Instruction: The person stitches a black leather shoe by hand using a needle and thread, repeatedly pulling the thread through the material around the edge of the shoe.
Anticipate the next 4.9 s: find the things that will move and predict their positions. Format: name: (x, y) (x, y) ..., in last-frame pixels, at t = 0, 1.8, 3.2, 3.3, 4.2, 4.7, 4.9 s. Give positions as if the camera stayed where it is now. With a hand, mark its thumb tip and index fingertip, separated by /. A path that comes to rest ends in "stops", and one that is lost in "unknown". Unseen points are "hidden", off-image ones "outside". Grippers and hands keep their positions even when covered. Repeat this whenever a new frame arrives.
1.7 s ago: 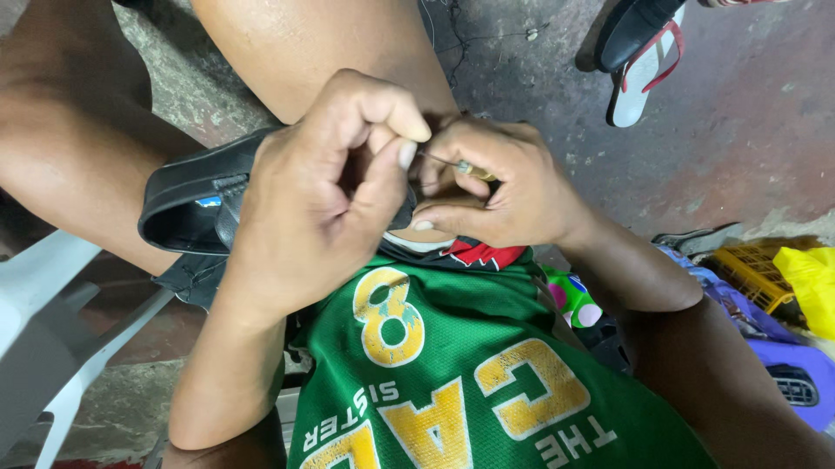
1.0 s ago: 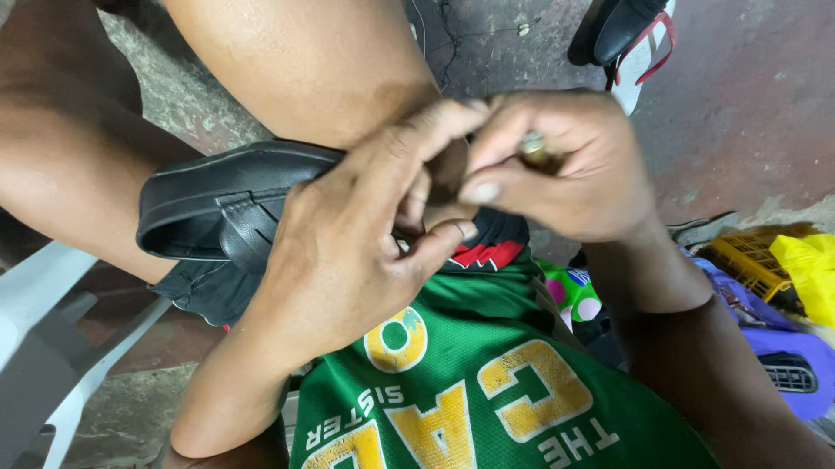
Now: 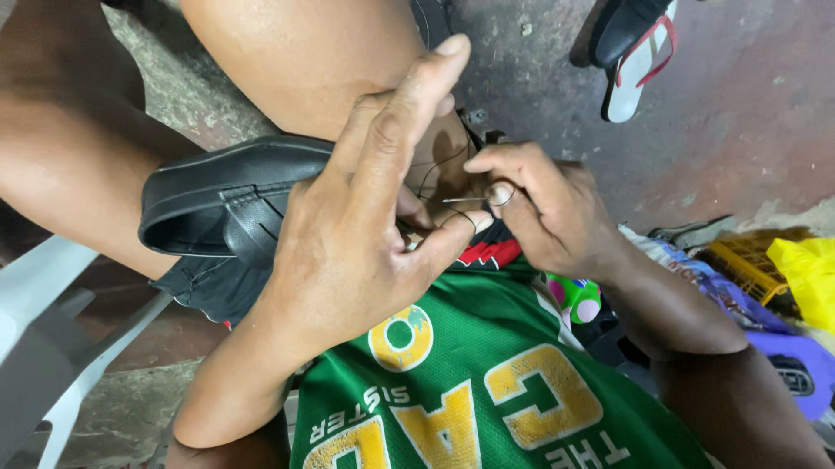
black leather loafer: (261, 198) (284, 178) (234, 185) (245, 183) (280, 192) (266, 211) (274, 230)
wooden-handled stitching awl: (488, 198) (460, 136) (463, 106) (469, 93) (463, 187) (394, 234) (381, 242)
black sewing thread: (463, 218) (142, 270) (399, 128) (393, 133) (329, 159) stops
left hand: (482, 211)/(446, 45) (25, 322)/outside (429, 185)/(366, 115) (433, 194)/(376, 130) (247, 267)/(263, 195) (207, 263)/(268, 174) (211, 263)/(253, 180)
right hand: (505, 186)/(483, 159) (405, 171)/(420, 102) (446, 89)/(456, 133) (424, 94)/(447, 139) (403, 240)/(392, 147) (349, 305)/(311, 190) (341, 249)/(308, 203)

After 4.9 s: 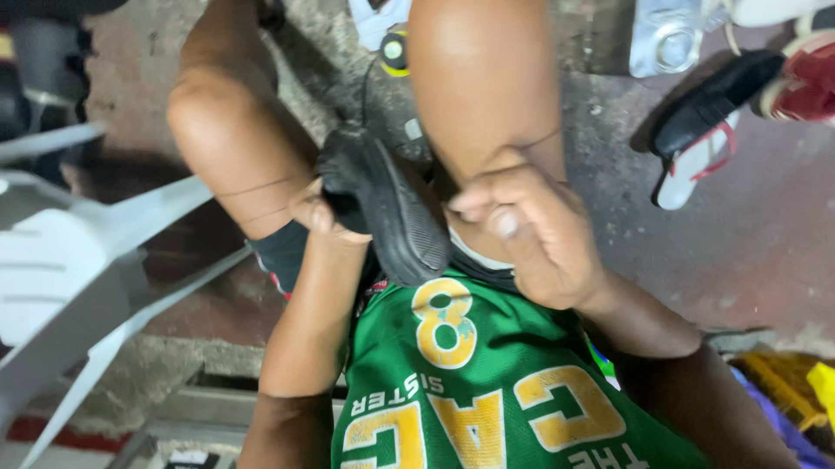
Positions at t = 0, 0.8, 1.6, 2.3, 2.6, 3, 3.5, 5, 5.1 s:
black leather loafer: (382, 206) (371, 187) (371, 157) (365, 157) (370, 157) (370, 157) (369, 153) (352, 172) (351, 174)
wooden-handled stitching awl: (500, 233) (434, 256) (444, 215) (451, 210) (456, 212) (453, 214) (444, 204) hidden hidden
left hand: (322, 219)/(380, 159) (327, 224)/(364, 154) (414, 228)/(415, 159) (420, 224)/(422, 166) (414, 226)/(416, 159) (411, 226)/(414, 178) (412, 218)/(415, 165) (446, 210)/(441, 190) (446, 208)/(443, 188)
right hand: (479, 227)/(459, 183) (480, 268)/(433, 239) (490, 247)/(453, 205) (495, 225)/(465, 200) (492, 213)/(462, 205) (476, 207)/(457, 205) (477, 203)/(453, 196) (521, 223)/(486, 196) (511, 224)/(480, 196)

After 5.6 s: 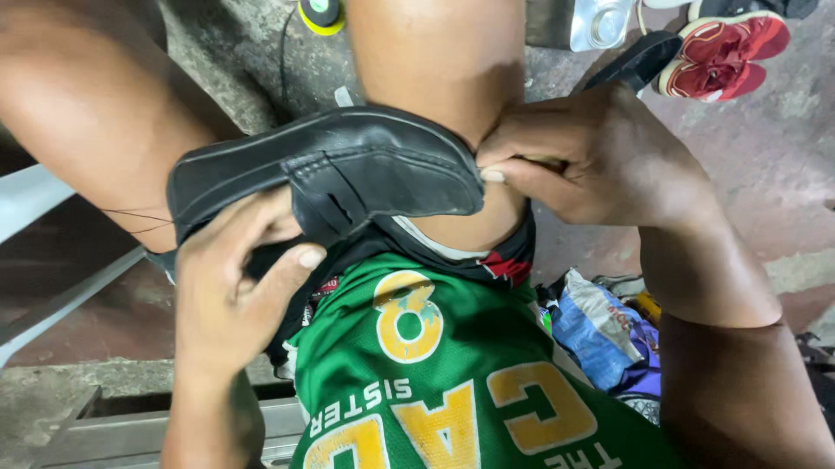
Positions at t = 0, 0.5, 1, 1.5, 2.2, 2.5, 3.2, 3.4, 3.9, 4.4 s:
black leather loafer: (333, 169) (349, 163) (356, 154) (343, 164) (359, 164) (354, 164) (342, 168) (338, 168) stops
wooden-handled stitching awl: (485, 171) (529, 134) (553, 132) (505, 158) (529, 154) (520, 156) (496, 179) (490, 181) (483, 184) (479, 188)
black sewing thread: (137, 216) (137, 216) (254, 276) (518, 137) hidden hidden (516, 141) stops
left hand: (320, 247)/(308, 208) (78, 297)/(29, 295) (216, 301)/(212, 303) (321, 184)/(333, 170) (360, 208)/(363, 189) (363, 203)/(367, 192) (352, 211)/(362, 194) (350, 205)/(360, 185) (348, 201)/(358, 177) (347, 197)/(357, 173)
right hand: (494, 162)/(493, 155) (515, 152)/(511, 133) (535, 136)/(519, 125) (535, 153)/(518, 146) (544, 164)/(530, 151) (544, 159)/(523, 152) (542, 176)/(506, 164) (528, 180)/(499, 175) (529, 197)/(506, 180) (526, 207)/(493, 178)

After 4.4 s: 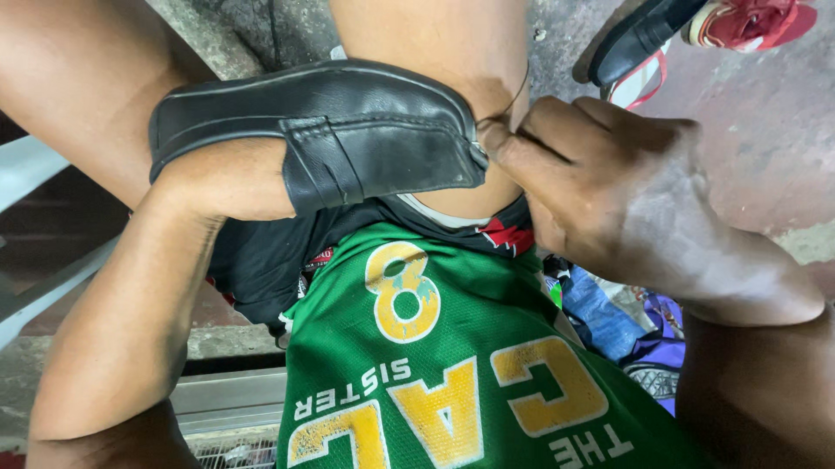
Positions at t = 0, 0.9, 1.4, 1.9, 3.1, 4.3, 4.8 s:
black leather loafer: (324, 133) (313, 132) (317, 123) (323, 138) (392, 125) (379, 128) (401, 126)
wooden-handled stitching awl: (479, 146) (486, 149) (491, 151) hidden (580, 145) hidden hidden
black sewing thread: (515, 96) (511, 95) (516, 81) (510, 145) (552, 154) (520, 172) (504, 161)
left hand: (338, 164)/(350, 138) (329, 159)/(341, 129) (319, 159)/(330, 129) (318, 181)/(328, 152) (591, 151)/(604, 127) (562, 250)/(644, 51) (576, 224)/(684, 8)
right hand: (532, 166)/(494, 132) (502, 167)/(479, 130) (514, 161)/(512, 146) (508, 179)/(591, 138) (553, 188)/(608, 157) (621, 87)/(626, 82) (585, 167)/(577, 131)

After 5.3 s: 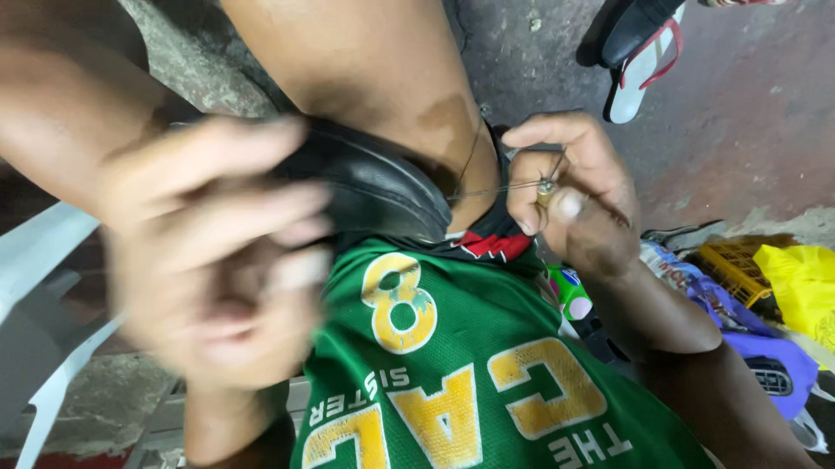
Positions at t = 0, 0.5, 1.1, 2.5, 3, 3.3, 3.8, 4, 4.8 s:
black leather loafer: (352, 176) (248, 184) (278, 149) (254, 193) (276, 169) (289, 172) (280, 186) (280, 192) (291, 184)
wooden-handled stitching awl: (544, 188) (467, 147) (484, 126) (465, 145) (464, 143) (484, 167) (426, 169) (440, 176) (443, 161)
black sewing thread: (489, 190) (191, 237) (231, 205) (158, 251) (139, 249) (141, 255) (141, 255) (141, 255) (293, 205)
left hand: (311, 230)/(289, 196) (275, 259)/(257, 263) (193, 241)/(165, 285) (76, 296)/(99, 301) (278, 211)/(281, 201) (269, 199)/(281, 198) (264, 207)/(260, 214) (252, 219)/(244, 206) (240, 205)/(213, 253)
right hand: (534, 199)/(507, 140) (423, 189)/(422, 93) (421, 176)/(415, 95) (425, 203)/(419, 113) (417, 199)/(412, 110) (451, 242)/(441, 59) (382, 263)/(380, 125) (379, 252)/(366, 153) (394, 208)/(385, 148)

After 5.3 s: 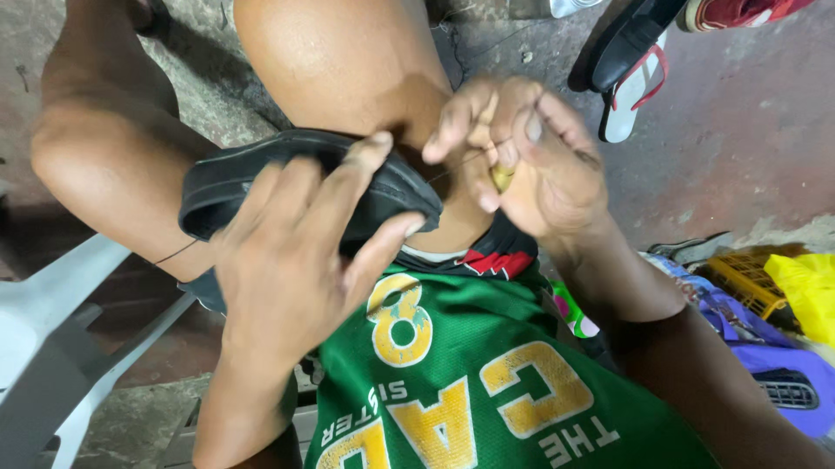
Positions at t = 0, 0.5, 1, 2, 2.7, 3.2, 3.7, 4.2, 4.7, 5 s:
black leather loafer: (311, 163) (308, 195) (317, 207) (301, 211) (282, 200) (265, 187) (256, 184) (247, 192) (253, 187) (255, 183)
wooden-handled stitching awl: (504, 163) (452, 103) (496, 171) (385, 277) (352, 273) (348, 252) (350, 244) (360, 236) (361, 238) (368, 230)
black sewing thread: (450, 169) (407, 182) (379, 197) stops
left hand: (410, 217)/(363, 140) (438, 240)/(395, 183) (159, 270)/(140, 266) (286, 275)/(278, 169) (312, 269)/(289, 171) (316, 246)/(274, 164) (318, 252)/(276, 169) (346, 256)/(309, 189) (344, 249)/(307, 183) (351, 239)/(314, 188)
right hand: (515, 126)/(498, 150) (414, 115)/(434, 153) (435, 240)/(441, 165) (425, 262)/(387, 256) (402, 282)/(355, 263) (403, 272)/(353, 244) (401, 256)/(356, 234) (396, 234)/(365, 228) (413, 244)/(371, 226) (420, 252)/(378, 219)

